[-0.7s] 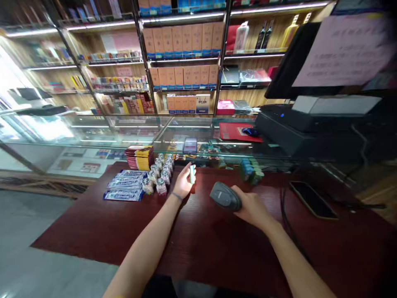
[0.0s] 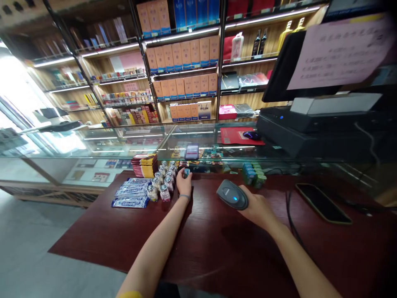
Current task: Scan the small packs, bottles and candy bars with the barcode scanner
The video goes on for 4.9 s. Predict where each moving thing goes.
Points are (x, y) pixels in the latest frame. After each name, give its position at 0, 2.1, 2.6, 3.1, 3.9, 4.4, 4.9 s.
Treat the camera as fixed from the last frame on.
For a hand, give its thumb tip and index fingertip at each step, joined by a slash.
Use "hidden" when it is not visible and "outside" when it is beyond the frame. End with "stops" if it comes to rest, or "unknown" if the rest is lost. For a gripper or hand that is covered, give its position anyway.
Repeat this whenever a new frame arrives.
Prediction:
gray barcode scanner: (232, 195) hidden (305, 175) (283, 177) (223, 203) (228, 199) (231, 197)
small blue pack: (249, 178) (249, 178) (250, 177) (213, 176) (191, 179) (183, 174) (184, 170)
left hand: (191, 173)/(185, 168) (246, 180)/(242, 168) (250, 181)/(253, 173) (213, 175)/(208, 168) (188, 175)/(189, 171) (187, 174)/(182, 169) (187, 171)/(182, 167)

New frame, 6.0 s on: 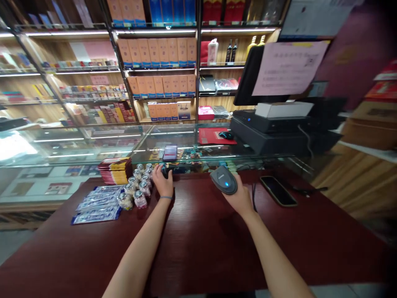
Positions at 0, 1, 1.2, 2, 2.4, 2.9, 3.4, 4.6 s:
gray barcode scanner: (224, 180) (266, 171) (261, 171) (205, 194) (198, 205) (204, 199) (205, 198) (216, 188)
small blue pack: hidden (225, 170) (225, 174) (169, 180) (168, 180) (164, 177) (159, 177) (161, 173)
left hand: (170, 171)/(164, 165) (224, 176)/(226, 168) (226, 177)/(227, 173) (168, 176)/(168, 172) (165, 176)/(166, 173) (166, 176)/(161, 170) (164, 177)/(158, 174) (173, 178)/(157, 169)
right hand: (224, 188)/(228, 176) (256, 176)/(263, 174) (253, 177)/(261, 173) (211, 201)/(209, 186) (208, 211)/(203, 203) (212, 206)/(206, 194) (213, 204)/(207, 192) (218, 194)/(218, 184)

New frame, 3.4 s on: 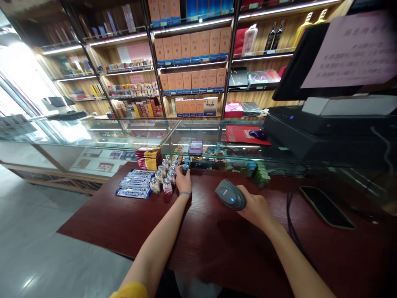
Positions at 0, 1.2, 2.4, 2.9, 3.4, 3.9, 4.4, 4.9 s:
gray barcode scanner: (230, 195) (243, 187) (302, 178) (299, 178) (262, 180) (227, 203) (230, 198) (232, 197)
small blue pack: (251, 171) (251, 171) (256, 170) (247, 173) (200, 177) (193, 178) (191, 177) (187, 174)
left hand: (189, 169)/(183, 166) (197, 171)/(184, 161) (250, 175)/(255, 168) (245, 175)/(246, 170) (199, 172)/(197, 166) (190, 171)/(193, 169) (192, 173)/(190, 168) (192, 173)/(186, 167)
right hand: (239, 203)/(233, 191) (245, 194)/(245, 184) (288, 182)/(298, 178) (286, 182)/(296, 178) (255, 187)/(265, 176) (238, 210)/(230, 200) (238, 206)/(232, 195) (239, 204)/(234, 193)

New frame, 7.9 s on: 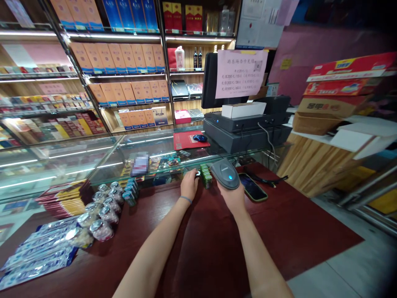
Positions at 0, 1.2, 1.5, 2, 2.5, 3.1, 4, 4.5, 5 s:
gray barcode scanner: (226, 175) (171, 223) (171, 229) (178, 212) (178, 213) (181, 210) (184, 202) (227, 173) (237, 171)
small blue pack: (197, 174) (130, 211) (128, 211) (123, 208) (126, 209) (127, 199) stops
left hand: (198, 178)/(200, 174) (125, 202)/(128, 196) (123, 202)/(128, 196) (131, 204)/(123, 202) (132, 205)/(123, 203) (133, 198)/(123, 193) (133, 199)/(119, 193) (193, 188)/(191, 178) (207, 187)/(209, 176)
right hand: (216, 182)/(222, 174) (181, 228)/(170, 210) (181, 232)/(172, 225) (186, 218)/(180, 208) (185, 218)/(180, 208) (189, 217)/(182, 205) (188, 209)/(187, 198) (219, 180)/(224, 174) (228, 178)/(233, 172)

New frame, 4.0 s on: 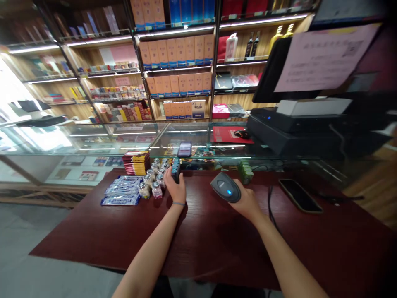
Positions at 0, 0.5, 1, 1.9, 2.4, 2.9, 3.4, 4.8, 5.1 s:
gray barcode scanner: (226, 188) (278, 172) (293, 173) (274, 172) (218, 197) (222, 192) (232, 186) (240, 184) (257, 175)
small green pack: (247, 178) (247, 178) (250, 176) (213, 172) (190, 176) (191, 175) (190, 166) (187, 164) (193, 164)
left hand: (182, 173)/(172, 166) (234, 179)/(233, 169) (247, 182)/(252, 172) (208, 167)/(206, 163) (188, 170)/(189, 166) (193, 172)/(190, 168) (194, 166)/(188, 162) (192, 166)/(185, 160) (206, 169)/(197, 162)
right hand: (229, 195)/(229, 185) (267, 177)/(274, 172) (279, 178)/(285, 173) (263, 178)/(272, 173) (227, 205)/(221, 193) (231, 200)/(225, 188) (237, 193)/(235, 182) (241, 190)/(243, 181) (251, 181)/(257, 175)

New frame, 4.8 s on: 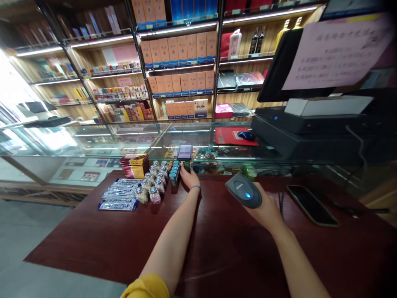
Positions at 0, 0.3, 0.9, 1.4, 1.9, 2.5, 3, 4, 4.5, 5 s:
gray barcode scanner: (243, 191) (262, 182) (276, 181) (290, 179) (250, 184) (213, 210) (220, 200) (233, 196) (234, 194) (267, 179)
small green pack: (251, 174) (251, 174) (251, 174) (250, 181) (197, 179) (185, 180) (187, 180) (187, 168) stops
left hand: (192, 169)/(184, 163) (206, 173)/(197, 166) (251, 185)/(250, 170) (250, 185)/(250, 178) (195, 175)/(194, 170) (184, 175)/(186, 172) (190, 177)/(188, 171) (192, 169)/(186, 164) (194, 170)/(186, 164) (205, 176)/(198, 168)
right hand: (244, 199)/(246, 188) (255, 189)/(262, 182) unknown

